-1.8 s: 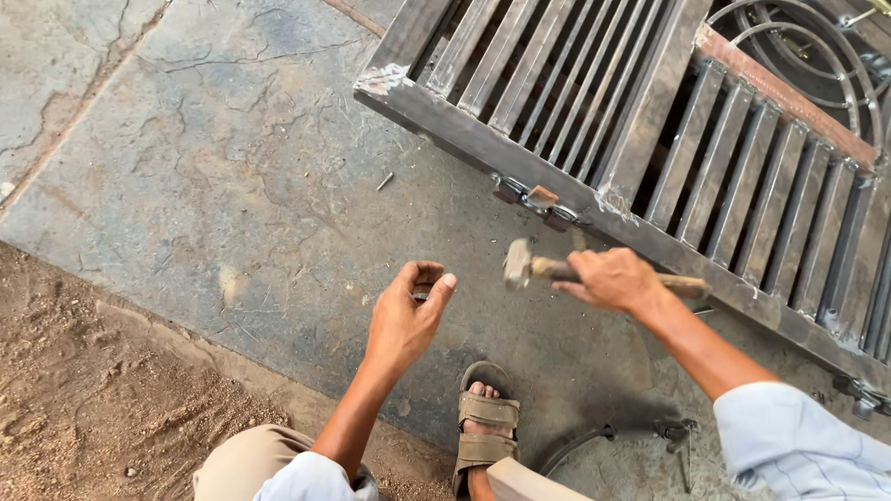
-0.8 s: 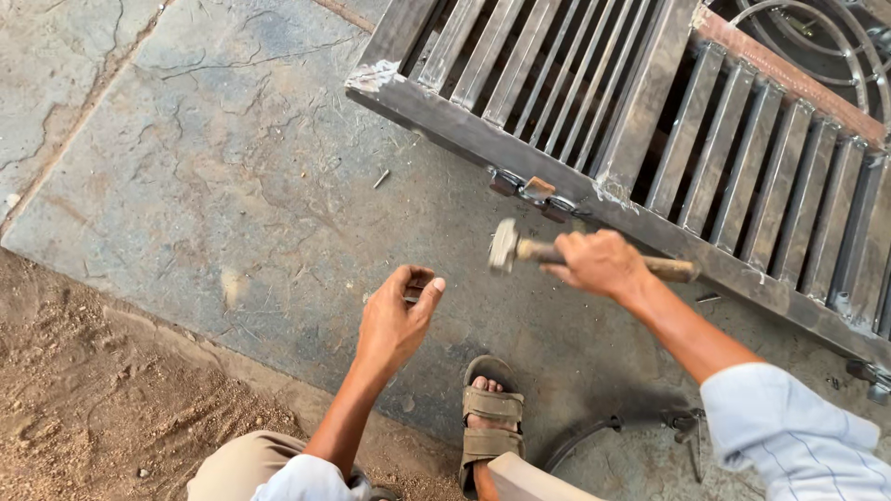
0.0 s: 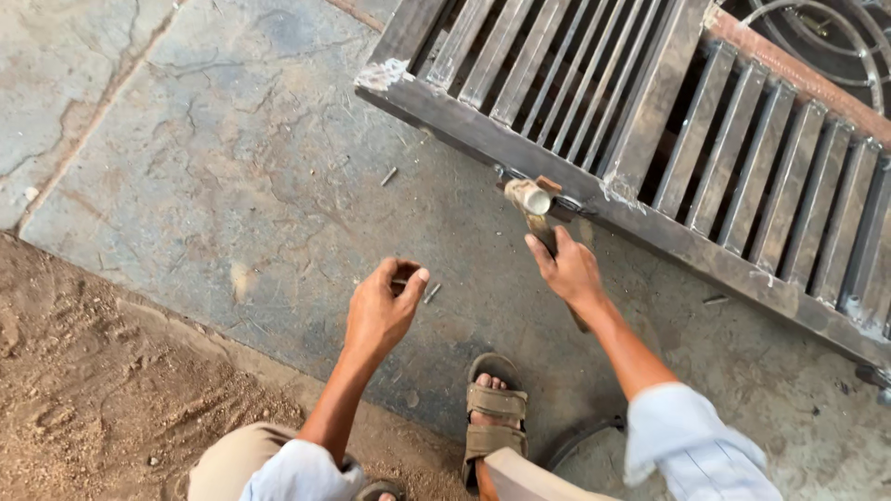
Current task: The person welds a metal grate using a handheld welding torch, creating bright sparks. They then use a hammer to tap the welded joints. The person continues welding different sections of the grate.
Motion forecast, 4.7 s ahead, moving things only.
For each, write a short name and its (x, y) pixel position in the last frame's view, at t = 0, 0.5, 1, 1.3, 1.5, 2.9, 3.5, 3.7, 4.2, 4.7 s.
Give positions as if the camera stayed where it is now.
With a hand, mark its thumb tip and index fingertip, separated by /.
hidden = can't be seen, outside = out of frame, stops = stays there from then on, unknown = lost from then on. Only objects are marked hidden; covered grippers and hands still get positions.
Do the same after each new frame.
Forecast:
wooden-handled hammer: (551, 248) (533, 310) (554, 316) stops
welding electrode holder with cable: (660, 410) (660, 410) (669, 437) (682, 422) (741, 369) (604, 257) (608, 258) (610, 254) (604, 257) (602, 253)
small metal pieces: (400, 284) (432, 294) (444, 313) (434, 317) (427, 334) hidden hidden hidden hidden hidden
left hand: (425, 271)/(416, 270) (457, 291)/(442, 284) (478, 320)/(460, 305) (462, 320)/(441, 306) (451, 330)/(434, 316) (471, 369)/(448, 361) stops
right hand: (528, 235)/(547, 235) (552, 324)/(565, 313) (644, 428)/(665, 451) (668, 398)/(677, 396) (728, 373)/(735, 363) (607, 267)/(621, 265) (608, 263)/(620, 259) (607, 261)/(618, 254) (603, 262)/(609, 253) (606, 259)/(618, 255)

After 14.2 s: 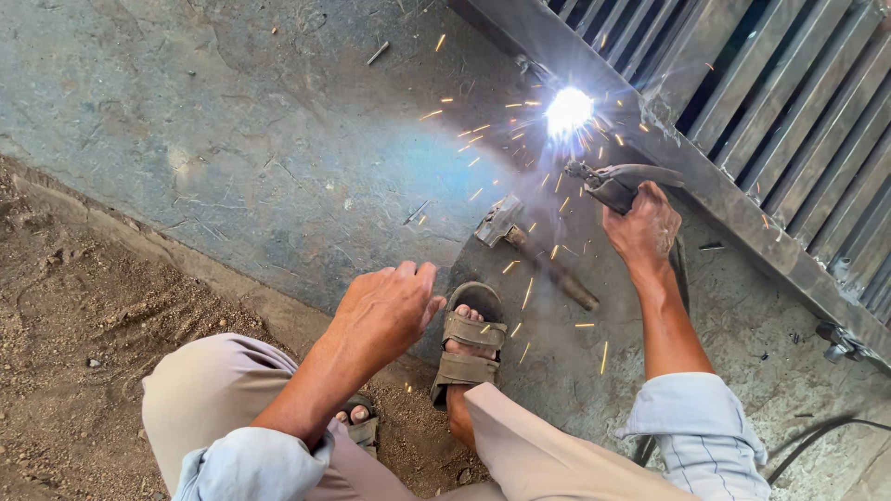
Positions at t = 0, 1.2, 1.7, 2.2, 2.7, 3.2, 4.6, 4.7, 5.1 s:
wooden-handled hammer: (535, 255) (535, 255) (535, 255) (535, 255) (535, 255) (535, 255) (535, 255) (535, 255) (539, 273)
welding electrode holder with cable: (613, 191) (615, 190) (615, 189) (612, 188) (617, 187) (613, 186) (694, 324) (683, 363) (652, 373)
left hand: (439, 302)/(420, 289) (440, 302)/(419, 290) (440, 301)/(419, 289) (439, 300)/(417, 290) (438, 300)/(417, 290) (434, 298)/(416, 289) (479, 278)/(485, 259) (503, 269)/(508, 239) (509, 252)/(514, 215)
right hand: (607, 192)/(629, 192) (610, 194)/(628, 183) (605, 192)/(629, 190) (606, 192)/(631, 187) (608, 195)/(634, 187) (607, 190)/(633, 184) (661, 312)/(687, 321) (647, 342)/(678, 359) (625, 354)/(647, 376)

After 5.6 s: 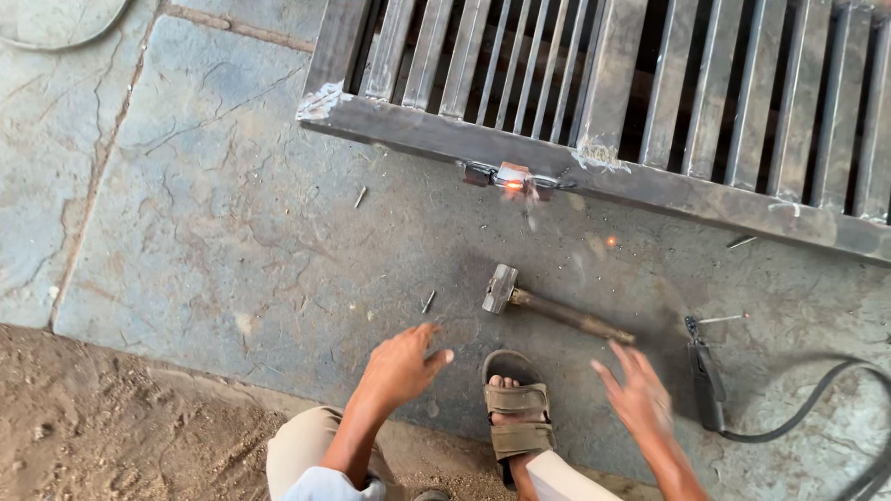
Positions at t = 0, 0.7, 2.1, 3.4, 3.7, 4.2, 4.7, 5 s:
wooden-handled hammer: (554, 309) (595, 178) (551, 230) (545, 264) (551, 244) (534, 242) (515, 236) (496, 243)
left hand: (452, 354)/(438, 324) (461, 367)/(445, 354) (454, 369)/(436, 358) (438, 362)/(420, 355) (438, 363)/(419, 355) (432, 361)/(415, 353) stops
right hand: (598, 365)/(619, 341) (602, 232)/(619, 207) (559, 265)/(569, 238) (558, 276)/(527, 275) (556, 235)/(534, 242) (537, 235)/(519, 245) (508, 242)/(499, 249) (487, 265)/(506, 256)

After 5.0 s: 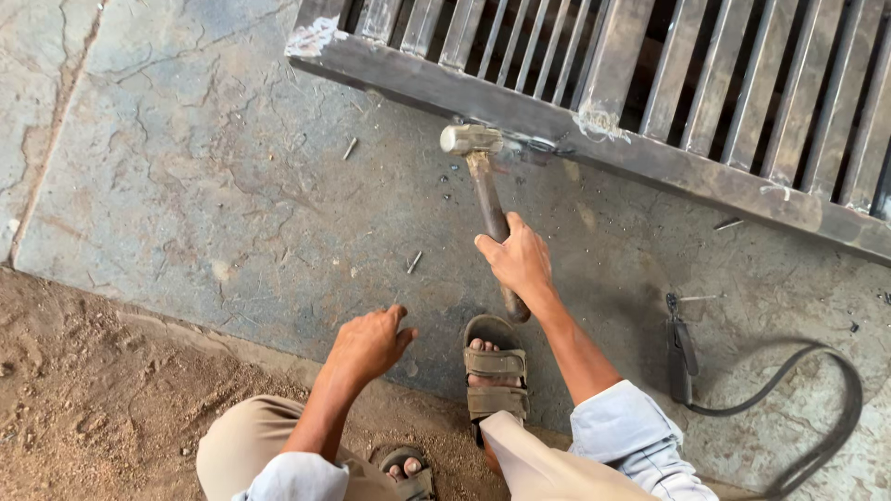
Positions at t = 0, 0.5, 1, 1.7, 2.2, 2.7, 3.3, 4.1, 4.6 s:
wooden-handled hammer: (491, 216) (499, 217) (439, 312) (273, 286) (312, 296) (321, 291) stops
welding electrode holder with cable: (681, 352) (681, 352) (681, 352) (668, 352) (587, 267) (532, 226) (530, 221) stops
small metal pieces: hidden hidden hidden (197, 299) (257, 315) (277, 305) stops
left hand: (415, 331)/(400, 317) (415, 331)/(401, 316) (396, 271)/(390, 273) (255, 276)/(196, 274) (303, 302)/(255, 301) (321, 286)/(278, 285) (318, 285)/(278, 286) stops
right hand: (481, 238)/(500, 230) (482, 238)/(504, 236) (474, 344)/(470, 314) (641, 348)/(682, 350) (598, 260)/(583, 248) (522, 226)/(517, 231) stops

